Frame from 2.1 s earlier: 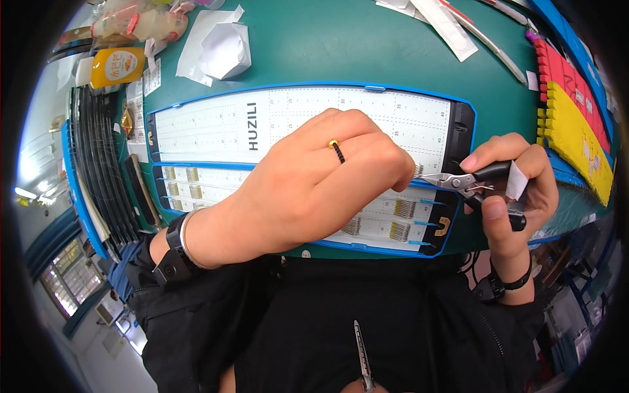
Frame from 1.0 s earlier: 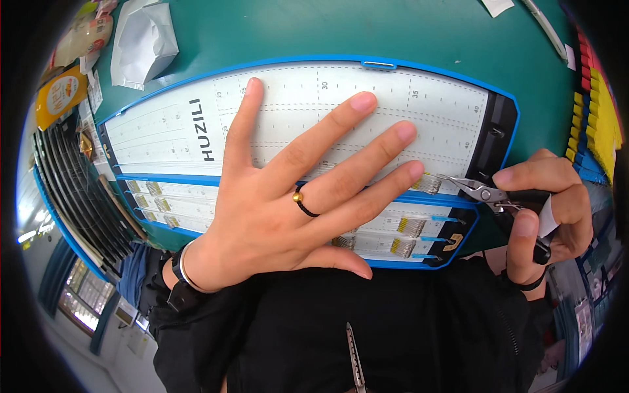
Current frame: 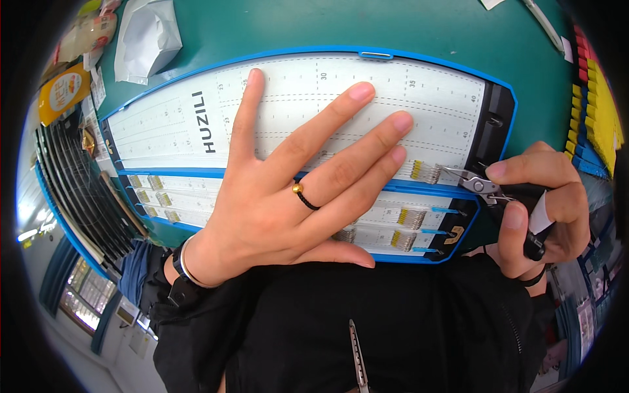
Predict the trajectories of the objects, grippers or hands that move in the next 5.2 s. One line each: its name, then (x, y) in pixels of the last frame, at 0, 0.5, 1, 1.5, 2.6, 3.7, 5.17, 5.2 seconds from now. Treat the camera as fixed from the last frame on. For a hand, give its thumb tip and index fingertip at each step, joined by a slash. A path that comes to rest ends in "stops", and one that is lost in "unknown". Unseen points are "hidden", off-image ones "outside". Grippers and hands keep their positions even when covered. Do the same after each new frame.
left hand: (378, 271)/(378, 153) (379, 264)/(382, 148) (381, 265)/(383, 150) (384, 263)/(386, 148) (279, 132)/(237, 44) (267, 129)/(234, 57) (177, 297)/(168, 301) (162, 269)/(149, 276)
right hand: (510, 201)/(536, 217) (504, 203)/(535, 218) (493, 208)/(529, 218) (496, 212)/(534, 216) unknown

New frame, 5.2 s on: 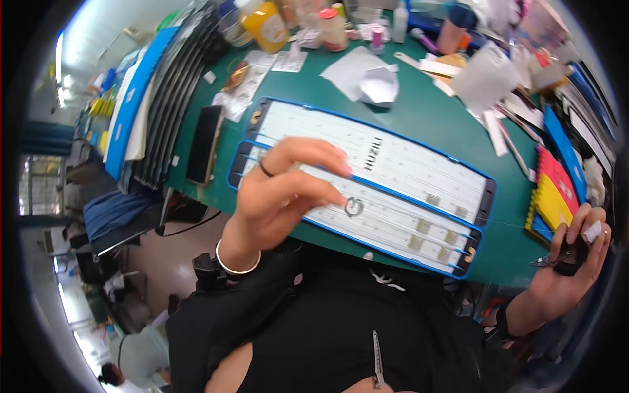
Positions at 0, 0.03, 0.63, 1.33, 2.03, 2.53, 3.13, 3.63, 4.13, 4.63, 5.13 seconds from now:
black-handled needle-nose pliers: (564, 260) (558, 248) (435, 198) (427, 197) (430, 200) (453, 206) (463, 209) (493, 208) (462, 201) (461, 210) (459, 214)
clear fishing line with yellow-tied hooks: hidden hidden (413, 187) (402, 185) (405, 188) (428, 181) (426, 178) (425, 182) (428, 184) (424, 198) (427, 205)
left hand: (333, 206)/(334, 200) (318, 189)/(321, 181) (236, 141)/(234, 134) (239, 141)/(230, 130) (241, 144)/(233, 132) (277, 155)/(288, 138) (312, 160)/(328, 139) (401, 180)/(414, 155) (407, 185)/(410, 155) (398, 213)/(413, 181) (405, 246)/(405, 208)
right hand: (598, 237)/(588, 239) (590, 220)/(579, 223) (423, 191)/(427, 195) (421, 186)/(428, 201) (417, 196)/(423, 199) (435, 195)/(439, 186) (446, 193)/(450, 192) (486, 219)/(508, 190) (458, 223)/(482, 201) (463, 215)/(481, 214) (472, 214)/(482, 217)

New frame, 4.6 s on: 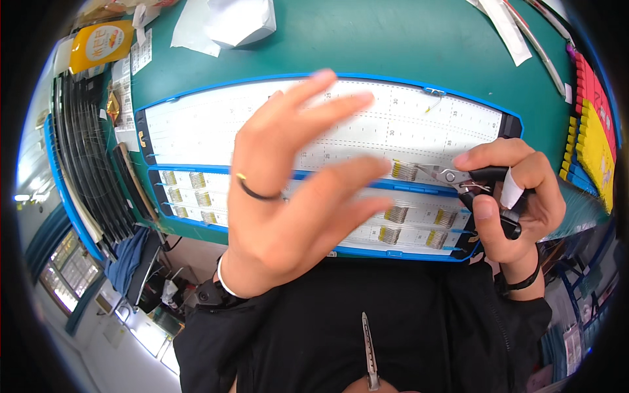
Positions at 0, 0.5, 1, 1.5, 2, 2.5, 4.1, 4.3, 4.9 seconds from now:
black-handled needle-nose pliers: (474, 184) (471, 184) (466, 185) (468, 184) (469, 185) (468, 188) (522, 181) (518, 179) (513, 184)
clear fishing line with yellow-tied hooks: (406, 163) (414, 165) (413, 165) (410, 164) (411, 165) (411, 164) (450, 150) (445, 149) (442, 166)
left hand: (360, 201)/(371, 154) (385, 239)/(380, 168) (386, 238)/(381, 168) (370, 230)/(371, 166) (366, 227)/(375, 165) unknown
right hand: (477, 198)/(510, 192) (493, 185)/(511, 198) (488, 186)/(504, 202) (490, 185)/(509, 200) (487, 188)/(508, 204) (486, 193)/(511, 203) (538, 187)/(549, 175) (534, 184)/(549, 175) (528, 184)/(546, 189)

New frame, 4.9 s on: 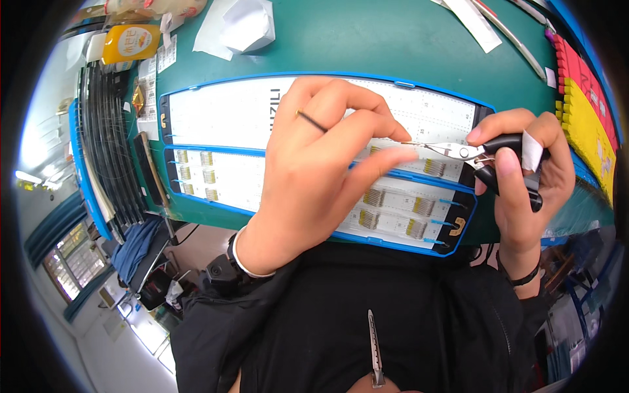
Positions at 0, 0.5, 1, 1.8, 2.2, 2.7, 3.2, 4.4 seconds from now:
black-handled needle-nose pliers: (486, 157) (499, 182) (489, 193) (486, 191) (484, 192) (486, 192) (483, 191) (498, 183)
clear fishing line with yellow-tied hooks: (413, 143) (443, 162) (441, 174) (437, 172) (436, 171) (438, 172) (436, 171) (443, 154)
left hand: (391, 163)/(393, 129) (398, 243)/(409, 163) unknown
right hand: (499, 153)/(524, 161) (504, 189)/(527, 193) (505, 199)/(520, 205) (498, 196)/(518, 204) (493, 201)/(518, 205) (499, 195)/(519, 205) (494, 196)/(518, 204) (505, 180)/(526, 191)

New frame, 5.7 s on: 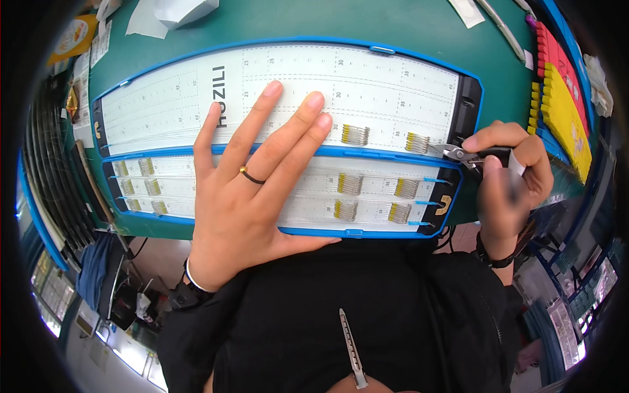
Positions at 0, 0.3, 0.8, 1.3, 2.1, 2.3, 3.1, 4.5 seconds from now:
black-handled needle-nose pliers: (475, 158) (515, 189) hidden hidden hidden hidden hidden (402, 141)
clear fishing line with yellow-tied hooks: hidden hidden hidden hidden hidden (591, 190) (349, 228) (279, 152)
left hand: (337, 229)/(322, 122) (328, 222)/(319, 111) stops
right hand: (488, 159)/(513, 170) (533, 192)/(547, 178) (574, 157)/(577, 160) (593, 172)/(584, 167) (576, 150)/(576, 154) (601, 198)/(593, 192) unknown

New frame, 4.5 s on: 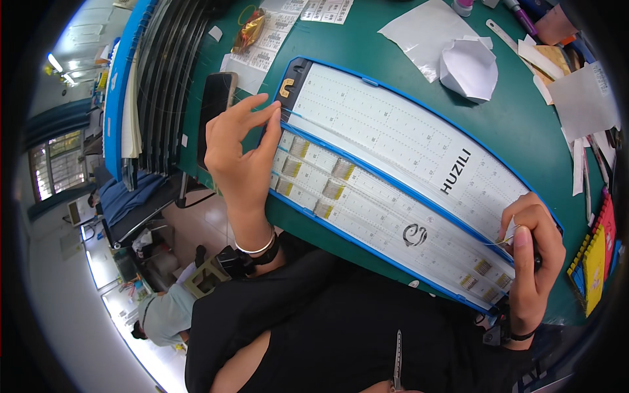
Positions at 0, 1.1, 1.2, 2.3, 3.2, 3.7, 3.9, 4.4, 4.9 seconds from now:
black-handled needle-nose pliers: (532, 258) (558, 268) (563, 266) (540, 241) (533, 241) (531, 243) (528, 248) (529, 253) (526, 253)
clear fishing line with yellow-tied hooks: (496, 243) (507, 232) (508, 234) (500, 219) (512, 223) (511, 225) (515, 230) stops
left hand: (274, 113)/(260, 96) (483, 222)/(512, 208) (487, 224)/(514, 211) (483, 213)/(495, 186) (484, 215)/(498, 195) (479, 220)/(497, 201) (454, 251)/(488, 218) (459, 278)/(475, 227) (458, 275)/(475, 224)
right hand: (516, 231)/(514, 240) (541, 244)/(558, 233) (546, 243)/(566, 229) (528, 256)/(557, 242) (512, 271)/(547, 249) (518, 263)/(546, 254) (531, 255)/(546, 260) (535, 259)/(545, 265) (528, 260)/(542, 266)

